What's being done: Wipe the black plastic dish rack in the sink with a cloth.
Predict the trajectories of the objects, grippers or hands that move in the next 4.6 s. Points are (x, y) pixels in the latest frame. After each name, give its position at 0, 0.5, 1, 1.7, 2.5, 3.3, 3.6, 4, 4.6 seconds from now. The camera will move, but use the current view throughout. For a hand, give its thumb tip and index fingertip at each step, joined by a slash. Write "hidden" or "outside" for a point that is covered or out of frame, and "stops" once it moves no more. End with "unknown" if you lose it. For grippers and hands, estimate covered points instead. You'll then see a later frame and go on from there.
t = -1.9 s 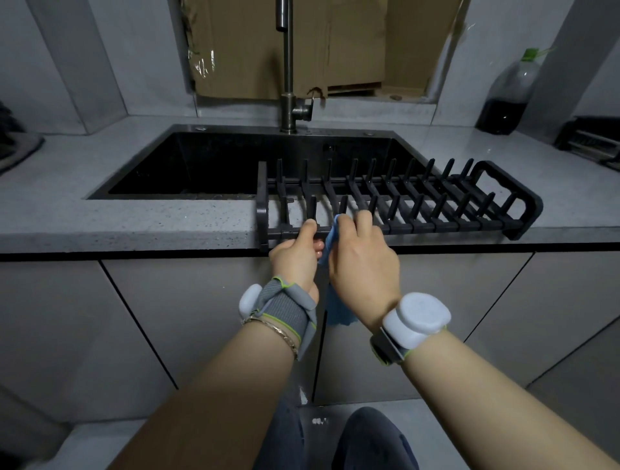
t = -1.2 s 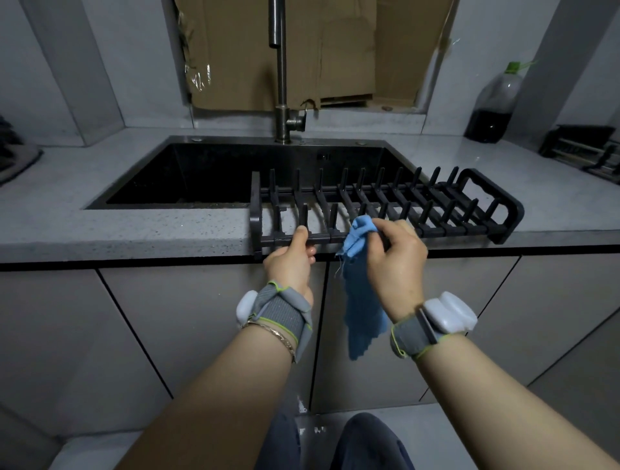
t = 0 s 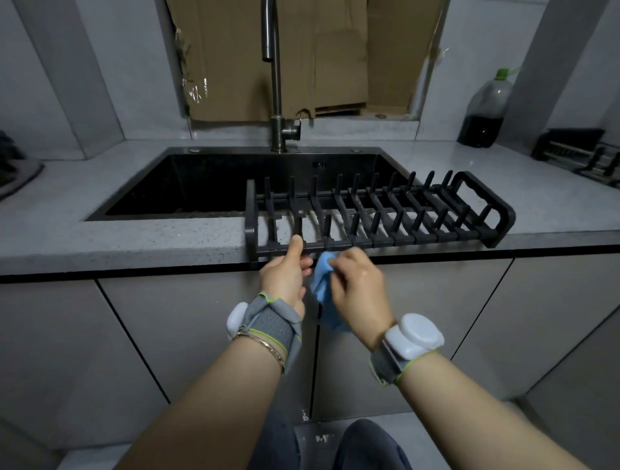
blue cleaning cloth: (325, 287) (306, 303) (297, 297) (282, 303) (264, 313) (262, 309) (263, 308) (267, 308) (283, 299)
left hand: (298, 234)/(307, 252) (279, 239)/(305, 254) (279, 240)/(300, 253) (265, 245)/(289, 255) (249, 230)/(261, 239) (253, 231)/(264, 239) (253, 231)/(265, 240) (253, 233)/(264, 241) (253, 238)/(263, 244)
right hand: (335, 267)/(327, 266) (310, 245)/(308, 252) (302, 241)/(307, 250) (273, 249)/(279, 274) (264, 250)/(262, 260) (267, 252)/(269, 260) (275, 250)/(276, 261) (283, 255)/(279, 264) (294, 251)/(298, 262)

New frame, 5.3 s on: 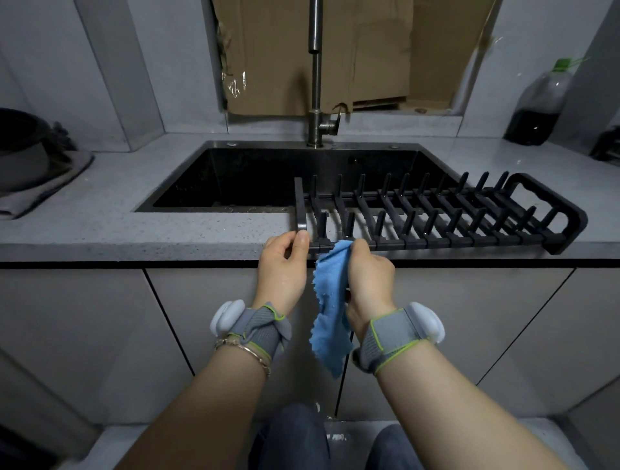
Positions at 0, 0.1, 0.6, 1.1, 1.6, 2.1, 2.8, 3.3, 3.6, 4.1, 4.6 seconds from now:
black plastic dish rack: (431, 214) (432, 215) (437, 215) (441, 215) (447, 223) (427, 207) (433, 215) (446, 194) (435, 147) (387, 91) (368, 44)
blue cleaning cloth: (331, 302) (330, 302) (326, 319) (325, 287) (307, 228) (302, 197) (294, 244) (323, 215) (378, 136) (460, 56) outside
left hand: (301, 231)/(312, 238) (300, 230)/(311, 237) (295, 239)/(301, 261) (325, 252)/(330, 247) (311, 264)/(315, 250) (313, 239)/(311, 239) (304, 250)/(306, 252) (305, 160)/(304, 181) outside/(291, 39) outside outside
right hand: (350, 245)/(349, 261) (346, 244)/(347, 260) (330, 282)/(326, 274) (334, 298)/(328, 251) (313, 228)/(299, 215) (296, 175)/(290, 173) (309, 234)/(300, 238) (344, 215)/(322, 190) (437, 109)/(406, 82) outside outside

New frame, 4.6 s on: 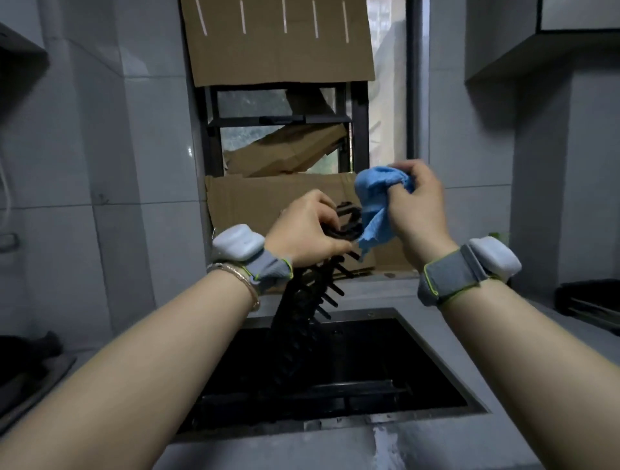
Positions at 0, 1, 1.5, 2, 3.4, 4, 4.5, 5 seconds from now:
black plastic dish rack: (310, 296) (350, 353) (340, 354) (343, 355) (331, 374) (317, 366) (323, 377) (324, 379)
blue cleaning cloth: (376, 202) (325, 307) (331, 301) (324, 320) (327, 362) (359, 383) (381, 396) (367, 421)
left hand: (352, 246)/(339, 239) (354, 341)/(325, 274) (349, 357)/(318, 287) (360, 374)/(329, 290) (330, 389)/(312, 314) (304, 389)/(302, 320) (317, 393)/(301, 313) (324, 396)/(305, 327)
right hand: (393, 192)/(381, 173) (330, 303)/(321, 297) (337, 296)/(325, 288) (334, 316)/(314, 310) (343, 378)/(319, 372) (365, 322)/(364, 320) (365, 358)/(369, 343) (360, 373)/(358, 357)

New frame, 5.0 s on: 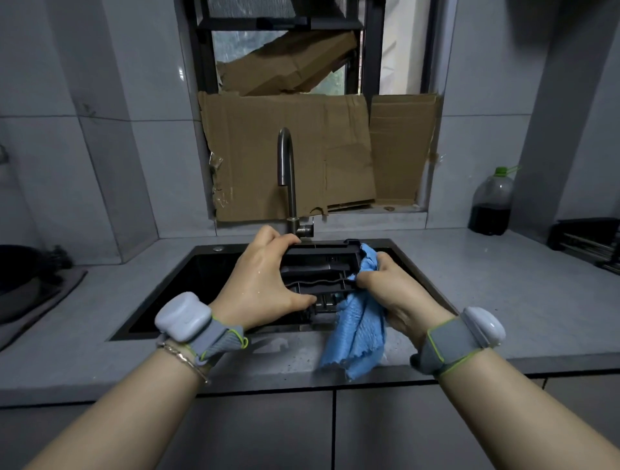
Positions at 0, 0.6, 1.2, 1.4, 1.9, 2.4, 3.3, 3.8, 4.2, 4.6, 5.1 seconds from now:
black plastic dish rack: (320, 284) (333, 267) (338, 216) (331, 228) (344, 238) (341, 241) (341, 238) (336, 238) (333, 236) (333, 233) (332, 229)
blue cleaning cloth: (356, 318) (323, 321) (392, 231) (383, 205) (332, 163) (340, 187) (329, 193) (361, 181) (344, 174) (304, 164) (355, 139)
left hand: (319, 293)/(304, 234) (332, 266)/(312, 212) (368, 98)/(325, 91) (362, 79)/(321, 96) (352, 67)/(306, 76) (330, 64)/(302, 77) (300, 75)/(306, 103) (280, 105)/(303, 134) (284, 104)/(304, 130) unknown
right hand: (354, 278)/(353, 266) (351, 270)/(334, 241) (416, 162)/(408, 152) (398, 145)/(395, 130) (311, 126)/(308, 98) (324, 128)/(347, 122) (317, 134)/(296, 106) (376, 125)/(360, 115) (355, 13)/outside (292, 98)/(279, 76) (386, 91)/(384, 82)

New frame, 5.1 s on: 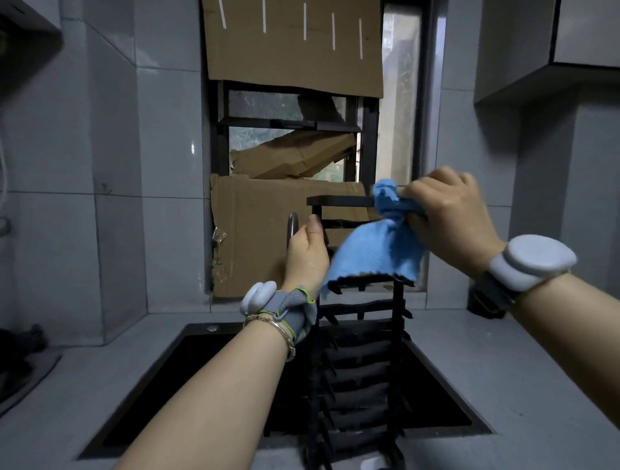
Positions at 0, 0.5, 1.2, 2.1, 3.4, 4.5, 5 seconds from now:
black plastic dish rack: (358, 334) (356, 336) (361, 338) (360, 335) (353, 338) (363, 347) (359, 350)
blue cleaning cloth: (380, 244) (364, 265) (400, 270) (413, 283) (353, 295) (385, 267) (375, 311)
left hand: (311, 211)/(324, 241) (310, 209)/(327, 240) (308, 210)/(325, 233) (317, 216)/(331, 234) (365, 179)/(338, 185) (341, 221)/(329, 196) (377, 208)/(338, 191)
right hand: (409, 207)/(406, 198) (377, 205)/(375, 202) (417, 226)/(408, 216) (421, 203)/(394, 206) (347, 213)/(332, 196) (387, 206)/(381, 200) (381, 248)/(363, 237)

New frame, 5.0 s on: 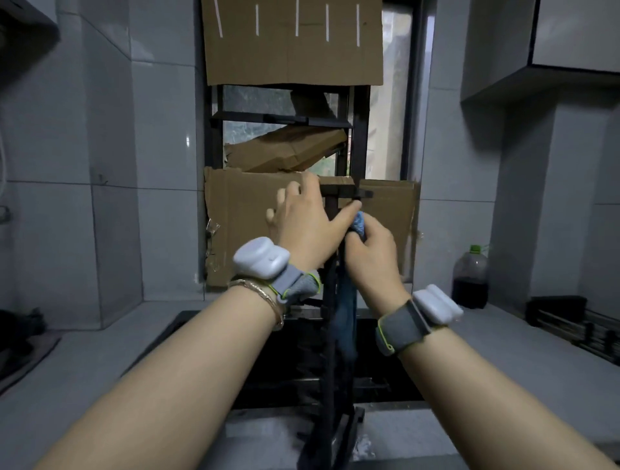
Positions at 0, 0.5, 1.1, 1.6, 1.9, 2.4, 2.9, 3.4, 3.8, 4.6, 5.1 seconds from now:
black plastic dish rack: (331, 325) (358, 321) (344, 315) (341, 316) (339, 315) (339, 315) (340, 313) (336, 314) (338, 318) (338, 315) (345, 313)
blue cleaning cloth: (347, 291) (393, 269) (391, 275) (353, 297) (320, 297) (336, 289) (335, 278) (359, 331) (341, 296) (339, 286) (349, 282)
left hand: (350, 198)/(316, 183) (298, 195)/(286, 193) (321, 210)/(313, 236) (300, 223)/(316, 240) (299, 226)/(313, 246) (302, 226)/(309, 253) (301, 225)/(311, 251) (300, 224)/(306, 254) (301, 226)/(305, 255) (300, 226)/(307, 256) (310, 222)/(314, 252)
right hand: (354, 235)/(336, 224) (385, 226)/(377, 225) (394, 231)/(389, 227) (351, 209)/(348, 196) (325, 224)/(320, 213) (354, 217)/(348, 209) (349, 222)/(344, 202) (354, 240)/(348, 242) (346, 220)/(338, 209) (330, 211)/(331, 208) (341, 214)/(333, 198)

